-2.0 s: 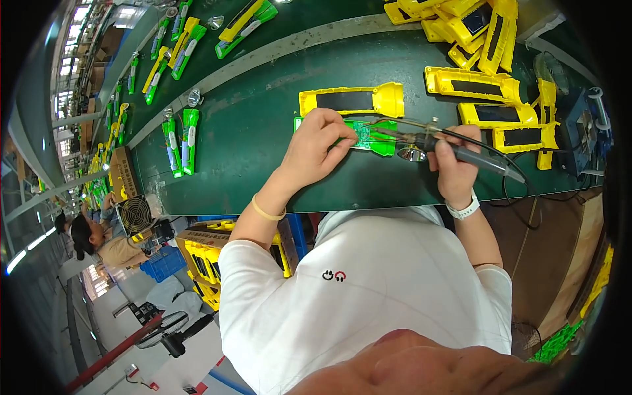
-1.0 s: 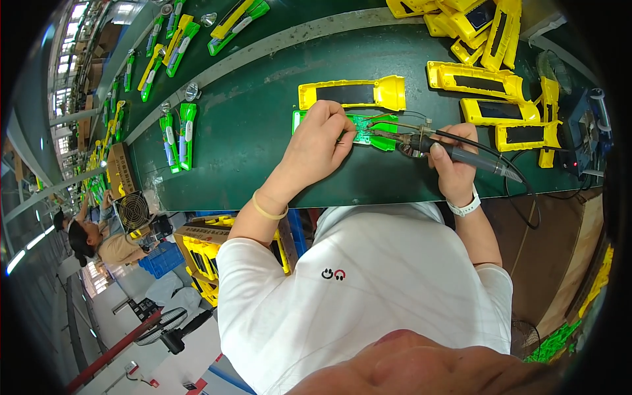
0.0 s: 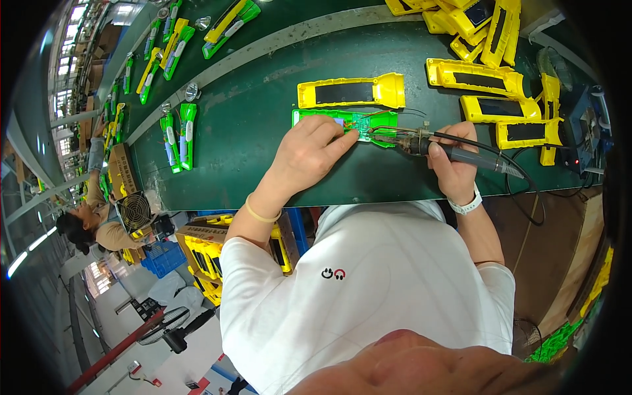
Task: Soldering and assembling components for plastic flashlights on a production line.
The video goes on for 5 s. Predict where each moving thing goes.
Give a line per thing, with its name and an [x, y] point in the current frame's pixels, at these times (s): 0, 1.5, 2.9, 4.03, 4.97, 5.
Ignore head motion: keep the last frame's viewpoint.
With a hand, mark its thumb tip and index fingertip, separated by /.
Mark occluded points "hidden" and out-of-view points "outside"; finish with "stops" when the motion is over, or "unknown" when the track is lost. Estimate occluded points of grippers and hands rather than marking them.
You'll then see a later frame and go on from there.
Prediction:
soldering iron: [449, 152] [481, 136] [474, 109] [458, 115] [413, 109] [416, 111]
yellow shell with solar panel: [351, 93] [351, 93] [366, 90] [367, 100] [357, 95] [357, 95]
left hand: [338, 146]/[355, 135] [368, 109]/[367, 102] [367, 100]/[371, 96] [334, 110]/[333, 99] [324, 99]/[327, 93] [324, 99]/[327, 93]
right hand: [429, 148]/[443, 140] [492, 133]/[488, 129] [454, 101]/[467, 95] [436, 108]/[451, 100] [390, 109]/[406, 100] [395, 111]/[411, 102]

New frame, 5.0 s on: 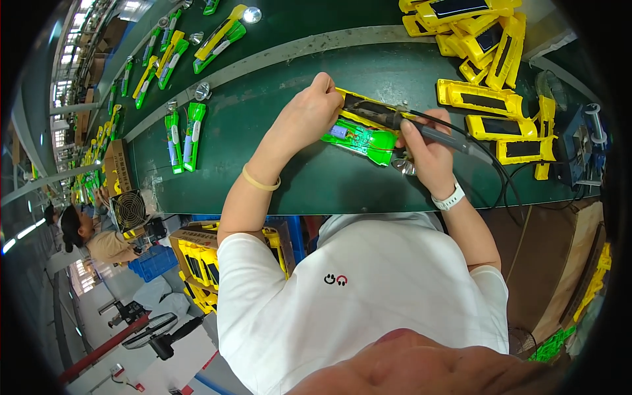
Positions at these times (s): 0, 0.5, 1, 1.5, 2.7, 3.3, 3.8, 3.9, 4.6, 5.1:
soldering iron: [423, 129] [461, 140] [413, 126] [512, 127] [469, 139] [462, 138] [460, 135] [459, 132] [487, 162] [461, 171]
green flashlight body: [354, 138] [354, 138] [354, 138] [354, 138] [350, 152] [262, 29] stops
yellow shell with solar panel: [366, 111] [377, 115] [365, 112] [376, 117] [371, 141] [273, 7] stops
yellow shell with solar panel: [480, 100] [480, 100] [480, 100] [480, 100] [403, 95] [399, 95] [393, 106] [395, 107] [378, 117] [378, 117]
green flashlight body: hidden hidden hidden hidden hidden outside outside [335, 51] [375, 149] [376, 148]
left hand: [333, 112]/[337, 106] [335, 109]/[336, 107] [333, 112]/[337, 106] [332, 111]/[335, 107] [334, 138]/[342, 118] [272, 0]/outside [283, 4]/outside [304, 73]/[309, 42] [361, 163]/[368, 150] [369, 156]/[369, 151]
right hand: [403, 129]/[418, 120] [445, 131]/[458, 126] [392, 125]/[406, 118] [510, 125]/[513, 116] [469, 144]/[470, 126] [464, 148]/[463, 131] [464, 147]/[462, 130] [465, 145]/[462, 129] [488, 161]/[490, 147] [448, 166]/[461, 160]

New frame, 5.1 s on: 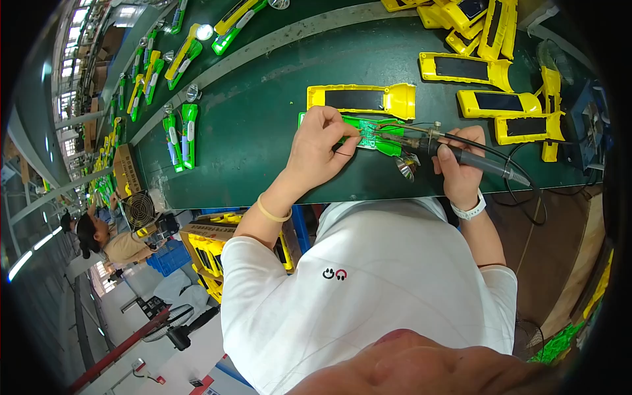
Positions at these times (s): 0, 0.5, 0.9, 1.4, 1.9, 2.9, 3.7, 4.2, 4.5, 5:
soldering iron: [454, 153] [449, 154] [454, 149] [455, 152] [452, 156] [463, 93] [453, 128] [463, 113] [443, 98] [453, 108]
left hand: [354, 142]/[353, 136] [349, 142]/[349, 136] [352, 144]/[349, 135] [345, 147]/[350, 139] [347, 151]/[357, 143] [390, 129]/[387, 123] [363, 114]/[365, 111] [364, 111]/[365, 108] [368, 116]/[369, 111] [340, 127]/[336, 116]
right hand: [439, 148]/[454, 141] [424, 151]/[440, 143] [444, 146]/[457, 138] [442, 148]/[455, 141] [432, 153]/[446, 145] [467, 89]/[450, 70] [428, 125]/[441, 119] [450, 111]/[459, 101] [426, 93]/[433, 82] [434, 106]/[447, 93]

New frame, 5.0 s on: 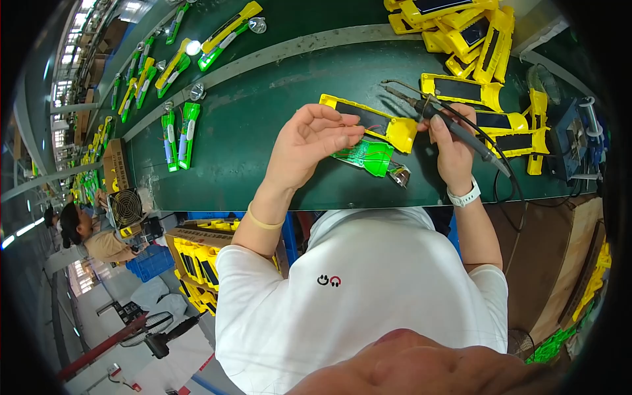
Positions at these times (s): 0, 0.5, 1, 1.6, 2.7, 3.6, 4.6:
soldering iron: [449, 123] [414, 127] [406, 132] [455, 125] [464, 141] [491, 140] [454, 116]
yellow shell with solar panel: [367, 120] [358, 116] [353, 116] [363, 122] [377, 122] [378, 121] [373, 123]
yellow shell with solar panel: [460, 90] [460, 90] [460, 90] [460, 90] [460, 90] [460, 90] [384, 90]
left hand: [348, 133]/[345, 124] [327, 117]/[329, 112] [326, 121]/[329, 116] [329, 115]/[327, 114] [375, 133]/[378, 128] [374, 132]/[376, 129] [347, 106]/[346, 95]
right hand: [433, 121]/[444, 110] [392, 125]/[408, 118] [384, 129]/[400, 124] [441, 119]/[452, 111] [455, 137]/[462, 130] [486, 134]/[491, 122] [444, 109]/[445, 97]

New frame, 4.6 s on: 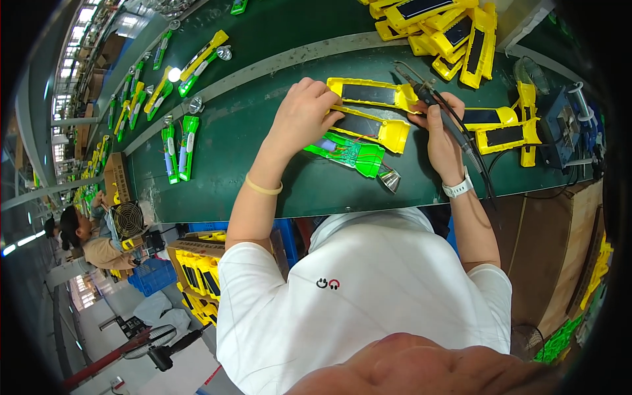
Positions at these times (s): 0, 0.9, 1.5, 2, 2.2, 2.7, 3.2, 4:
soldering iron: [442, 114] [442, 121] [438, 123] [448, 120] [472, 139] [443, 159] [436, 166] [438, 163]
yellow shell with solar panel: [362, 125] [279, 8] [268, 19] stops
green flashlight body: [342, 151] [284, 17] [260, 37] stops
yellow shell with solar panel: [373, 95] [375, 90] [370, 90] [352, 114] stops
green flashlight body: hidden outside outside [350, 144] [352, 146] [356, 144] stops
left hand: [338, 112]/[337, 102] [279, 41]/[266, 28] [263, 5]/outside [298, 144]/[292, 112] [314, 162]/[313, 124] [352, 156]/[354, 147] [349, 149]/[350, 146] [349, 150]/[350, 146]
right hand: [432, 107]/[433, 96] [433, 116]/[433, 107] [431, 121]/[430, 111] [447, 119]/[443, 107] [469, 135]/[474, 126] [436, 156]/[445, 149] [416, 162]/[429, 155] [420, 157]/[431, 153]

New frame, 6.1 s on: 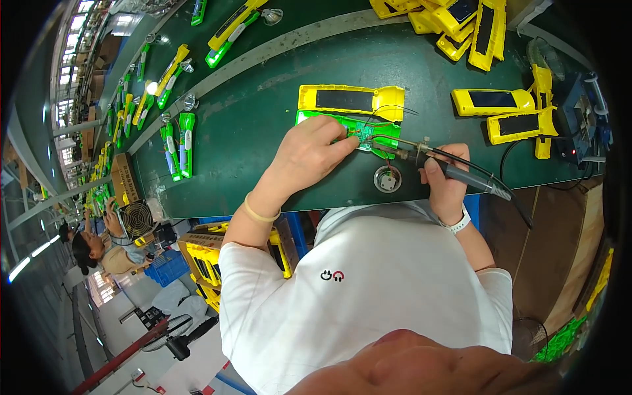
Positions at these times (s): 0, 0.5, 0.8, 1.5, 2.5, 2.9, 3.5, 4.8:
soldering iron: [444, 169] [469, 161] [497, 145] [465, 133] [464, 132] [442, 112] [460, 128] [464, 130]
yellow shell with solar panel: [351, 101] [351, 101] [351, 101] [352, 108] [354, 109] [356, 113] [362, 118] [361, 118]
green flashlight body: [357, 133] [357, 133] [357, 133] [337, 135] [340, 143] stops
left hand: [343, 148]/[351, 144] [363, 117]/[361, 93] [373, 121]/[370, 100] [359, 122]/[361, 117] [360, 119]/[359, 117] [364, 124]/[365, 119] [370, 128]/[368, 124] [368, 125]/[367, 124]
right hand: [425, 161]/[438, 155] [471, 155]/[472, 148] [498, 137]/[497, 128] [451, 124]/[460, 120] [449, 127]/[459, 118] [425, 106]/[433, 99] [444, 122]/[454, 116] [451, 121]/[458, 114]

